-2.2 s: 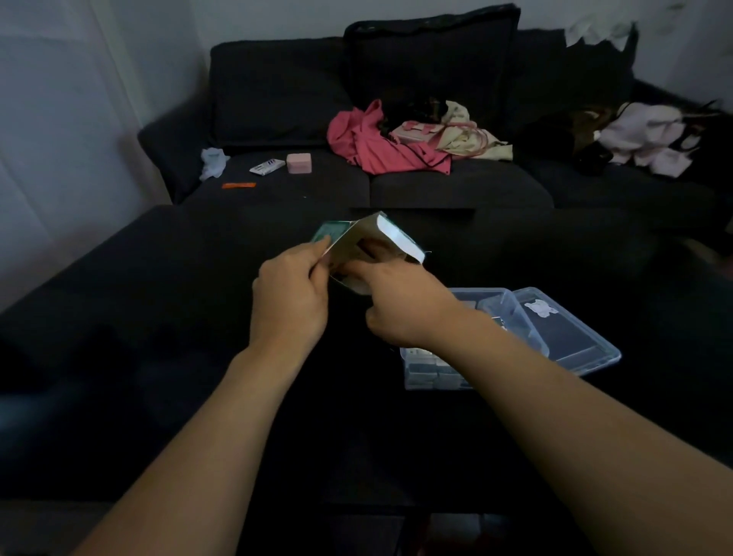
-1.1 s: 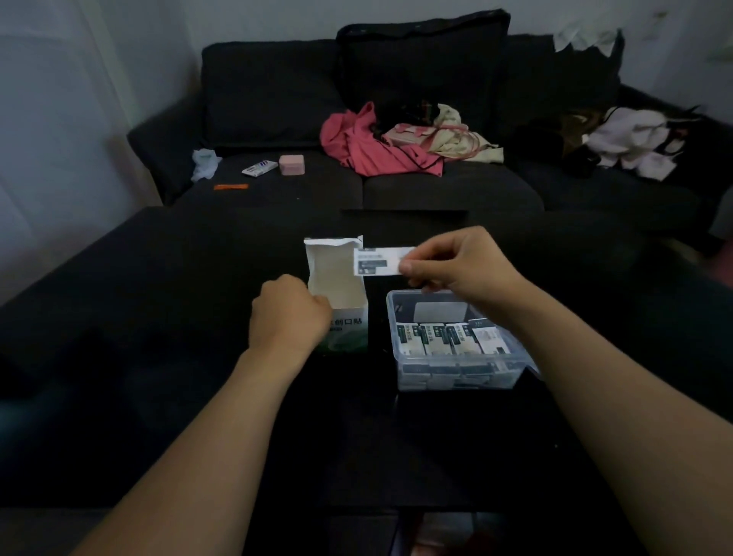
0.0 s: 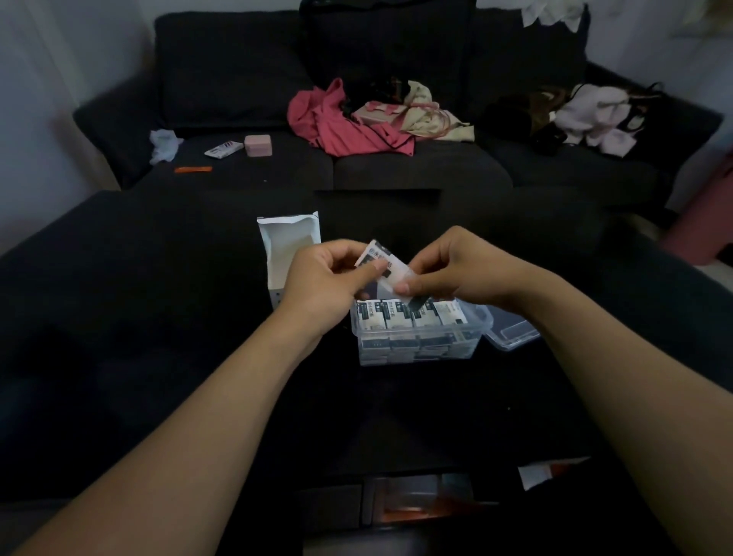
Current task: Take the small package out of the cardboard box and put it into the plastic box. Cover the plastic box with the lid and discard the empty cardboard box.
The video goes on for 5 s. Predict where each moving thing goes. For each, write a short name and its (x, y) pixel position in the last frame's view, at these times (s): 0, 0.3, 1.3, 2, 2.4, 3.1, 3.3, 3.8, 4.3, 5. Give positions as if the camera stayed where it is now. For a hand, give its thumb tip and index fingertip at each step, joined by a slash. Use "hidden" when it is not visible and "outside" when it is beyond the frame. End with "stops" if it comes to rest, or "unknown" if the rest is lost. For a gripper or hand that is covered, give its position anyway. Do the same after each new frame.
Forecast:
small white package: (387, 269) (392, 294) (430, 297) (430, 307) (428, 311) (421, 313) hidden hidden hidden hidden
left hand: (383, 265)/(384, 257) (396, 278)/(380, 251) (391, 294)/(385, 294) (398, 307)/(383, 307) stops
right hand: (398, 287)/(399, 292) (401, 289)/(396, 285) (433, 281)/(430, 281) (435, 289)/(435, 289) (431, 292)/(433, 290) (427, 292)/(425, 283) (420, 304)/(418, 302) (433, 306)/(430, 295) (421, 304)/(407, 290) (416, 302)/(409, 281)

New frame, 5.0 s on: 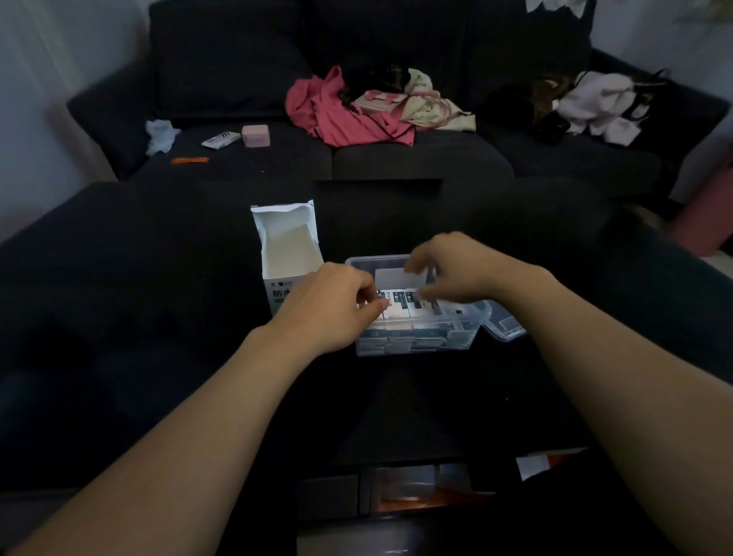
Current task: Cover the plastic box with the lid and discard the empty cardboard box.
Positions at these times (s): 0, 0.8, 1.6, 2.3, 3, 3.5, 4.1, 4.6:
white and green cardboard box: (290, 267) (290, 267) (290, 267) (290, 267) (290, 267) (290, 267) (290, 267) (164, 279)
clear plastic lid with sticker: (502, 321) (503, 266) (410, 280) (402, 281) (412, 287) stops
left hand: (391, 297)/(378, 297) (355, 286)/(351, 263) (351, 272)/(349, 284) (353, 273)/(342, 288) (356, 278)/(328, 290) (354, 278)/(337, 306) (357, 269)/(338, 298) (178, 331)/(135, 292)
right hand: (414, 293)/(407, 271) (488, 294)/(529, 259) (440, 318)/(412, 241) (435, 337)/(407, 250) (453, 255)/(488, 242) (452, 284)/(468, 292) (456, 276)/(470, 284) (242, 285)/(249, 287)

